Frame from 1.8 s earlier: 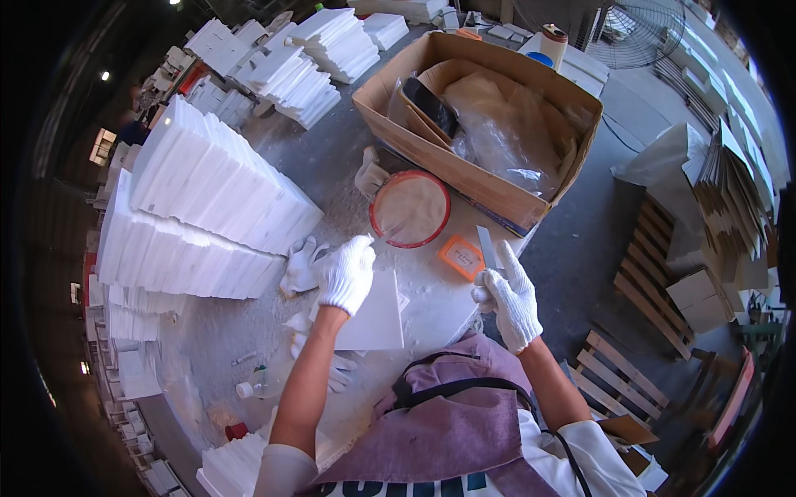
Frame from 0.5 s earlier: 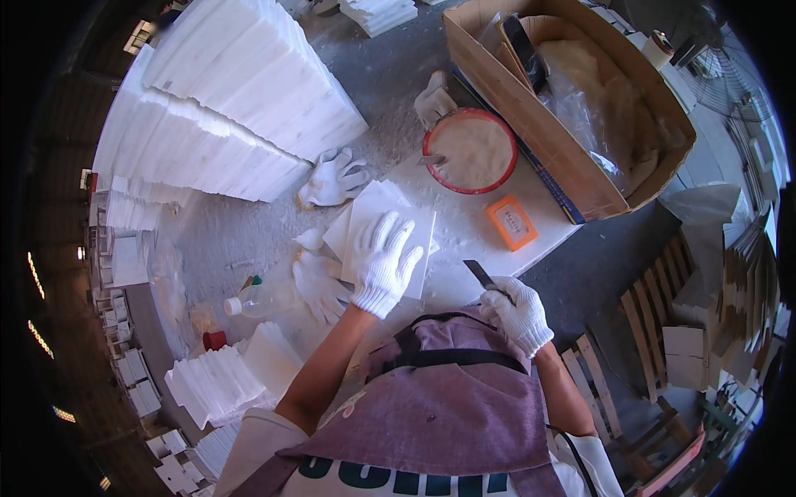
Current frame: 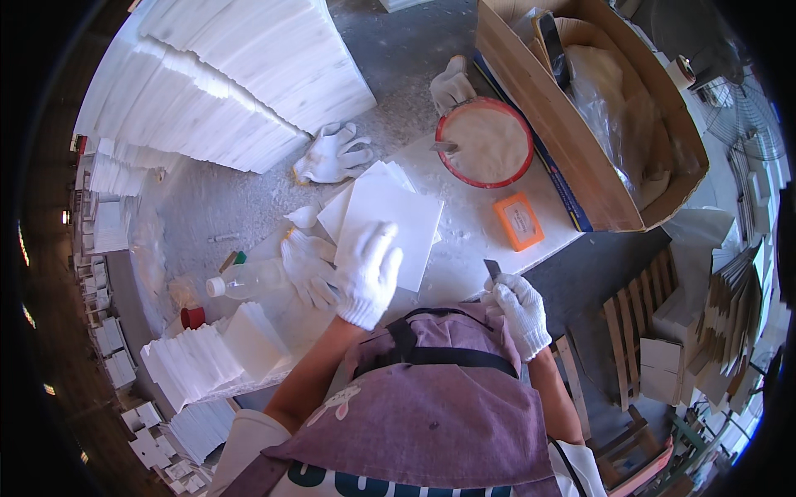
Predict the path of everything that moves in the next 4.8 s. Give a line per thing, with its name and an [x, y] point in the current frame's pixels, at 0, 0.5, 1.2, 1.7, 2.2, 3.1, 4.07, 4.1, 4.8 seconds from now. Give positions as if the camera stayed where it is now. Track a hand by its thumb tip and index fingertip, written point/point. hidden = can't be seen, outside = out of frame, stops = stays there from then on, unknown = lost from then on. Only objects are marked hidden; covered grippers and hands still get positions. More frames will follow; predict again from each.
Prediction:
white square tile: [391, 234] [402, 239] [413, 248] stops
flat metal scraper blade: [494, 270] [420, 270] [456, 256] [457, 251] [454, 245] hidden [461, 244] [460, 244] [433, 254]
left hand: [396, 254]/[389, 227] [382, 258]/[365, 228] [433, 218]/[431, 190] [425, 186]/[421, 157] [391, 210]/[392, 182] [410, 210]/[406, 176] [394, 206]/[393, 182] [392, 205]/[391, 182] [373, 206]/[373, 187]
right hand: [499, 288]/[492, 281] [436, 285]/[432, 278] [461, 276]/[451, 267] [464, 270]/[457, 264] [454, 252]/[447, 248] [432, 222]/[428, 221] [467, 266]/[462, 263] [465, 267]/[460, 264] [449, 272]/[440, 273]

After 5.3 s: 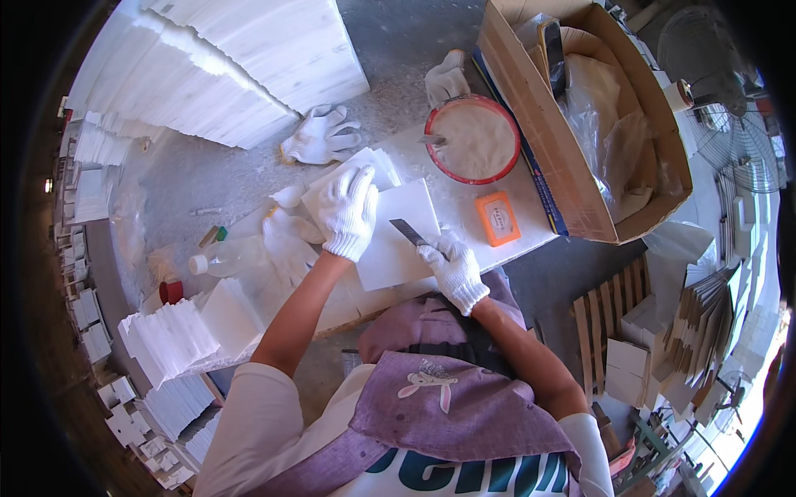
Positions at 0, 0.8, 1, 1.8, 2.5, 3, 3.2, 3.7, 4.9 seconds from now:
white square tile: [394, 235] [461, 240] [463, 242] [455, 256] [438, 240] [454, 214] [454, 216] stops
flat metal scraper blade: [408, 232] [500, 217] [554, 189] [487, 161] [468, 158] [490, 155] [480, 165] [471, 165] [467, 165]
left hand: [371, 189]/[369, 168] [447, 216]/[437, 216] [448, 218]/[437, 219] [438, 231]/[430, 238] [412, 218]/[411, 222] [435, 187]/[432, 193] [439, 189]/[433, 195] [436, 187]/[432, 194] [434, 183]/[432, 196]
right hand: [422, 250]/[422, 244] [509, 239]/[504, 228] [551, 216]/[541, 207] [506, 178]/[501, 165] [485, 167]/[480, 158] [518, 176]/[513, 159] [507, 185]/[502, 167] [495, 186]/[493, 168] [489, 185]/[488, 166]

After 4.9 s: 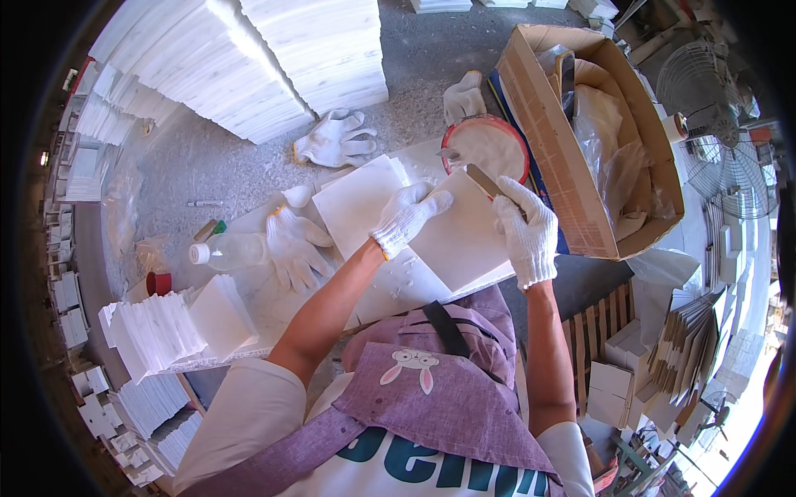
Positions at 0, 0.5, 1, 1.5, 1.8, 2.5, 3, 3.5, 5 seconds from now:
flat metal scraper blade: [483, 180] [483, 181] [483, 180] [508, 175] [504, 178] [488, 173] [482, 179] [487, 180] [472, 178]
right hand: [502, 201]/[502, 183] [502, 203]/[501, 184] [503, 206]/[501, 187] [528, 196]/[522, 182] [525, 196]/[516, 186] [504, 184]/[498, 174] [495, 184]/[489, 172] [511, 197]/[506, 184] [496, 192]/[490, 177]

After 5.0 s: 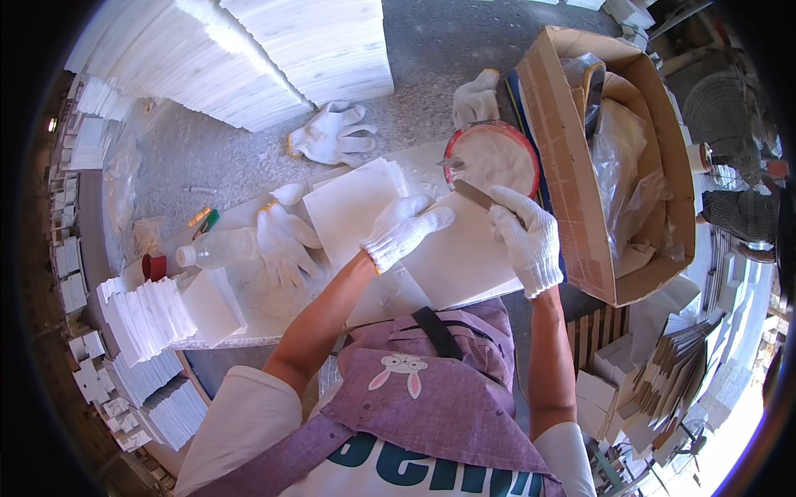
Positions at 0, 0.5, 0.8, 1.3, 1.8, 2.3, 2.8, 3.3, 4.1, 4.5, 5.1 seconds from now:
white square tile: [456, 250] [455, 252] [454, 250] [457, 248] [456, 250] [453, 251] [450, 253] [449, 254] [452, 253] [453, 257] [469, 262]
flat metal scraper blade: [474, 194] [513, 198] [509, 194] [504, 189] [487, 193] [491, 203] [473, 211] [473, 214] [520, 206] [503, 197] [508, 210]
left hand: [450, 214]/[439, 221] [451, 217]/[441, 223] [452, 214]/[439, 222] [454, 213]/[436, 221] [444, 216]/[434, 220] [436, 218]/[435, 219] [433, 223]/[432, 221] [436, 223]/[432, 224] [433, 221]/[431, 222] [444, 219]/[440, 223] [447, 224]/[443, 226]
right hand: [498, 213]/[494, 194] [532, 216]/[529, 202] [526, 206]/[525, 194] [523, 204]/[520, 192] [500, 200]/[497, 188] [517, 230]/[514, 212] [497, 239]/[500, 219] [497, 239]/[502, 218] [530, 214]/[531, 201] [525, 206]/[525, 195] [311, 201]/[300, 168]

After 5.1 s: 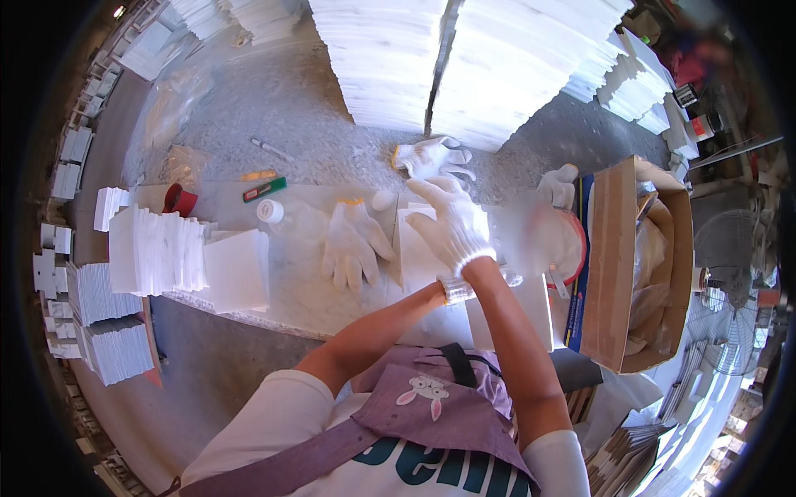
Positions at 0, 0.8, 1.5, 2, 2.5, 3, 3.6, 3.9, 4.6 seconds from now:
white square tile: [512, 316] [511, 311] [510, 311] [510, 308] [511, 306] [512, 307] [511, 306] [512, 306] [489, 312]
small white glue bottle: [383, 199] [406, 215] [578, 315] [564, 298] [559, 293] [559, 292] [559, 290] [560, 290] [579, 349]
right hand: [416, 218]/[416, 185] [384, 212]/[395, 188] [585, 335]/[593, 307] [576, 307]/[578, 287] [574, 301]/[575, 281] [575, 299]/[575, 281] [573, 295]/[574, 277] [574, 294]/[574, 278] [575, 355]/[576, 342]

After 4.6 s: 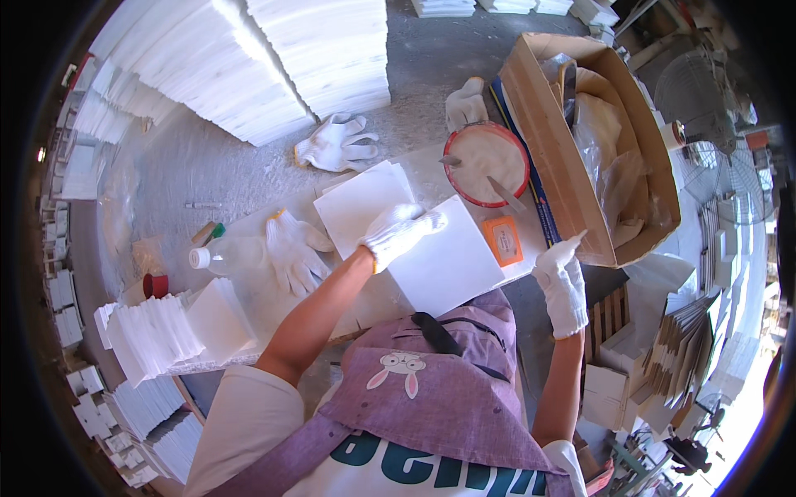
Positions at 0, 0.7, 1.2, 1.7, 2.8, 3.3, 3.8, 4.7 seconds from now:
white square tile: [443, 257] [417, 278] [421, 282] [409, 278] [428, 232] [438, 232] [441, 233] [425, 251]
flat metal scraper blade: [505, 193] [505, 193] [505, 193] [492, 185] [478, 179] stops
small white glue bottle: [561, 252] [535, 235] [543, 234] stops
left hand: [441, 221]/[427, 232] [415, 257]/[397, 252] [417, 271]/[396, 257] [400, 254]/[382, 261] [411, 203]/[390, 216] [428, 201]/[401, 215] [431, 204]/[402, 216] [412, 222]/[394, 236]
right hand: [557, 261]/[554, 246] [525, 243]/[539, 231] [510, 245]/[527, 227] [505, 199]/[509, 190] [502, 198]/[495, 191] [497, 201]/[494, 190] [498, 204]/[496, 193] [494, 191]/[491, 184]

